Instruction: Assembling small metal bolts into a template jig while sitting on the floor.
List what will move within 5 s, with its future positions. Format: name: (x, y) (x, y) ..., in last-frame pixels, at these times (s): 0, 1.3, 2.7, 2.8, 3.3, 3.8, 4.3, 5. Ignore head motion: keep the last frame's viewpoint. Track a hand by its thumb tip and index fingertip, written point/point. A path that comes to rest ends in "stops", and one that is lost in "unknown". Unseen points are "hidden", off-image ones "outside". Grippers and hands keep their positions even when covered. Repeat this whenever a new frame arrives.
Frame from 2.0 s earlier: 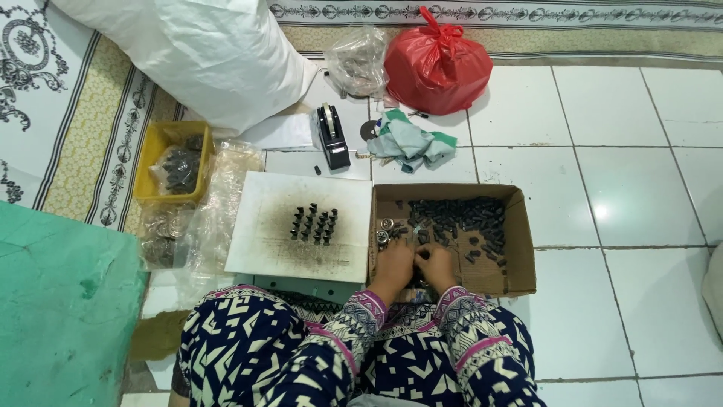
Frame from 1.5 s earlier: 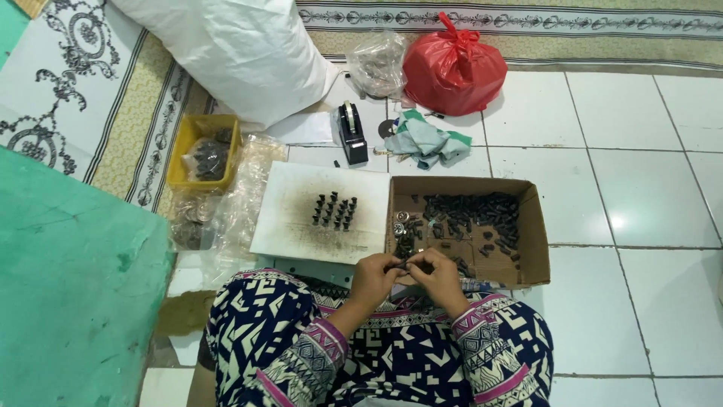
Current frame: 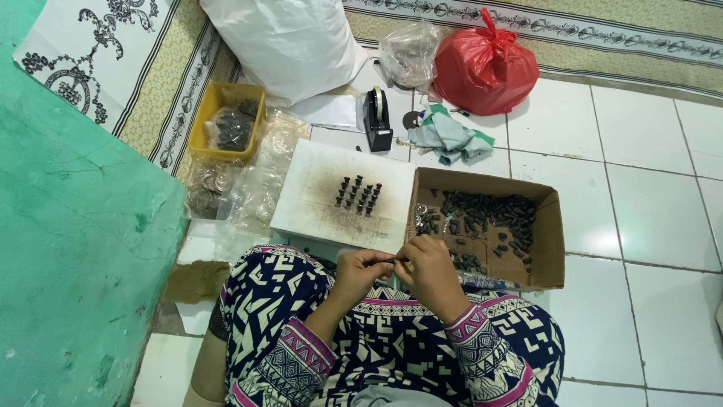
small black bolt: (394, 259) (349, 173) (346, 178) stops
small black bolt: hidden hidden hidden hidden hidden (459, 241) (447, 251) (438, 262)
left hand: (393, 269)/(392, 258) (325, 172)/(328, 159) (449, 237)/(455, 226) (460, 247)/(463, 238) (449, 256)/(452, 247) (462, 249)/(457, 239) (456, 253)/(450, 247) (431, 272)/(428, 261)
right hand: (398, 258)/(400, 261) (351, 170)/(353, 168) (495, 249)/(498, 246) (489, 253)/(491, 256) (461, 262)/(459, 264) (469, 246)/(466, 239) (452, 255)/(450, 250) (444, 261)/(440, 259)

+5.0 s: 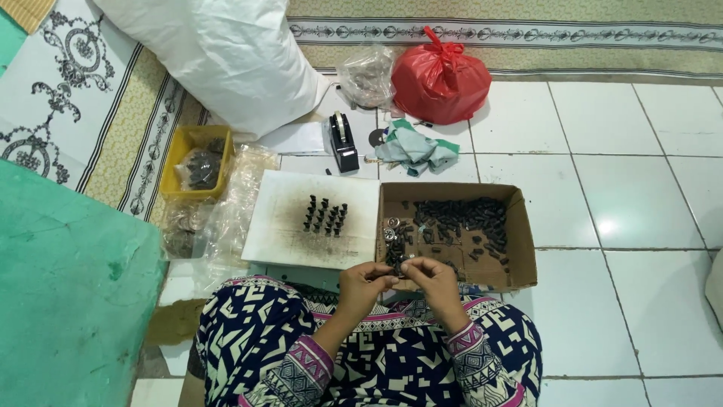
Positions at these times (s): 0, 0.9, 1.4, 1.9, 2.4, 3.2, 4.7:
small black bolt: (399, 269) (366, 281) (358, 266) (317, 234) (285, 212) (286, 209) (294, 211)
left hand: (392, 279)/(390, 269) (361, 290)/(360, 280) (349, 274)/(348, 264) (308, 241)/(305, 233) (279, 214)/(276, 205) (279, 210)/(274, 207) (274, 211)/(277, 199)
right hand: (403, 267)/(401, 266) (366, 282)/(367, 281) (353, 270)/(356, 266) (309, 235)/(312, 236) (281, 212)/(282, 208) (278, 203)/(281, 203) (289, 212)/(290, 207)

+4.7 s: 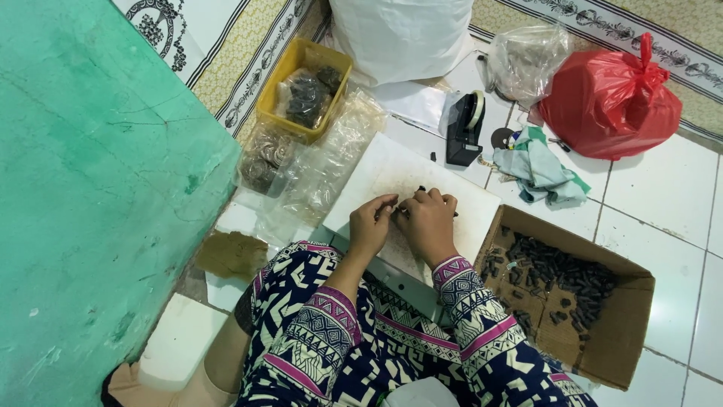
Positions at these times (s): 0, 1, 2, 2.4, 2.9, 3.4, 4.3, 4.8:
small black bolt: hidden hidden (501, 284) (505, 306) (475, 319) (477, 308) (465, 309) (454, 282)
left hand: (388, 207)/(396, 196) (518, 314)/(526, 313) (520, 315)/(530, 292) (527, 330)/(521, 314) (489, 338)/(496, 331) (483, 320)/(489, 312) (470, 319)/(477, 317) (458, 294)/(462, 286)
right hand: (402, 214)/(405, 209) (545, 333)/(547, 327) (521, 307)/(521, 290) (525, 328)/(531, 310) (493, 338)/(492, 329) (501, 325)/(501, 321) (484, 327)/(485, 326) (469, 297)/(467, 291)

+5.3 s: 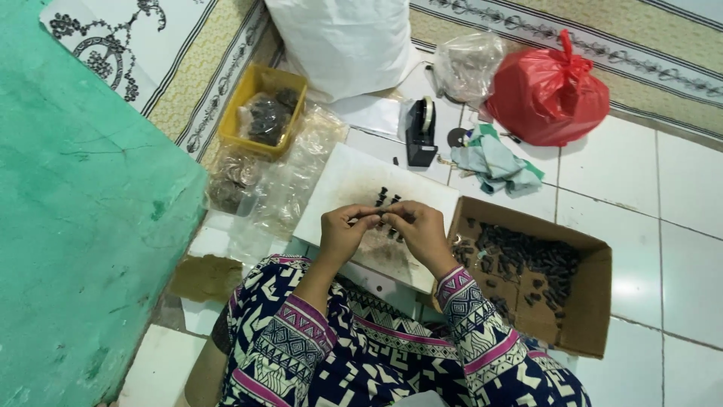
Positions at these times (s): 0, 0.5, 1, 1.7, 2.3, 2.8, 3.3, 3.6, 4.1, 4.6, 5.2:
small black bolt: (382, 211) (367, 204) (368, 206) stops
left hand: (376, 220)/(377, 211) (359, 201)/(363, 187) (358, 204)/(363, 189) (455, 266)/(462, 261) (467, 296)/(466, 290) (474, 288)/(470, 284) (478, 286)/(477, 269) (487, 292)/(484, 278) (473, 300)/(471, 290) (477, 301)/(471, 292) (467, 291)/(474, 283)
right hand: (385, 220)/(388, 213) (373, 206)/(373, 204) (376, 206)/(375, 202) (513, 300)/(515, 294) (488, 301)/(487, 301) (487, 294)/(486, 291) (490, 285)/(490, 280) (485, 286)/(485, 283) (487, 295)/(484, 297) (489, 296)/(485, 297) (495, 287)/(497, 280)

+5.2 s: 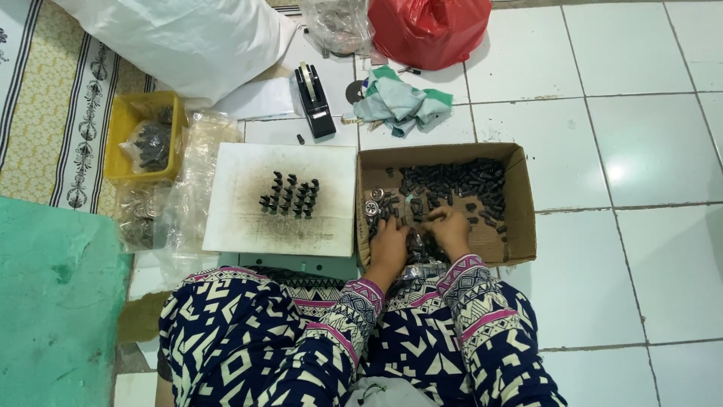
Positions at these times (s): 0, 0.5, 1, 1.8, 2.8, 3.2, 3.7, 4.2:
small black bolt: hidden hidden (427, 217) (345, 246) (335, 241) (308, 223) (273, 182) (275, 185)
left hand: (400, 240)/(406, 230) (397, 231)/(402, 221) (417, 233)/(412, 221) (328, 252)/(334, 247) (317, 246)/(323, 244) (288, 227)/(296, 227) (226, 191)/(232, 188) (228, 184)/(235, 173)
right hand: (428, 227)/(430, 219) (437, 221)/(442, 215) (432, 220)/(437, 213) (336, 262)/(337, 254) (323, 257)/(321, 248) (291, 234)/(290, 229) (263, 185)/(262, 181) (263, 182)/(263, 181)

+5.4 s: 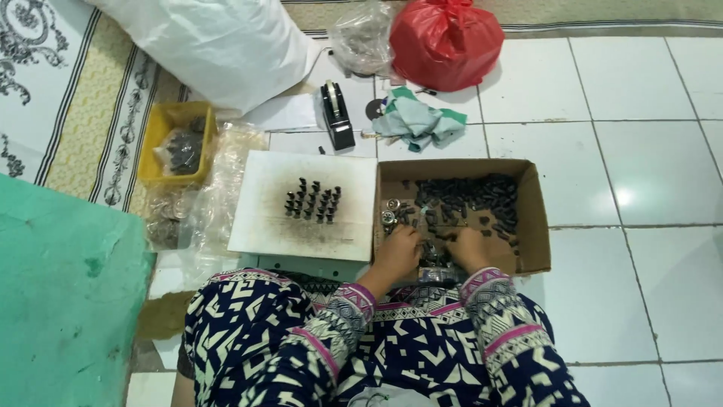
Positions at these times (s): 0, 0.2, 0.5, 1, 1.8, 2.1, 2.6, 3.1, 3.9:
small black bolt: hidden hidden (426, 236) (424, 231) (373, 255) (356, 252) (332, 240) (284, 196) (274, 182)
left hand: (418, 249)/(421, 238) (420, 257)/(415, 249) (424, 252)/(418, 248) (422, 239)/(419, 232) (369, 263)/(370, 250) (356, 258)/(356, 247) (332, 247)/(333, 236) (283, 204)/(280, 193) (252, 180)/(257, 169)
right hand: (445, 244)/(449, 240) (433, 237)/(434, 239) (430, 239)/(430, 237) (427, 234)/(428, 230) (377, 257)/(375, 254) (358, 254)/(358, 253) (334, 243)/(332, 235) (286, 201)/(287, 194) (282, 181)/(281, 179)

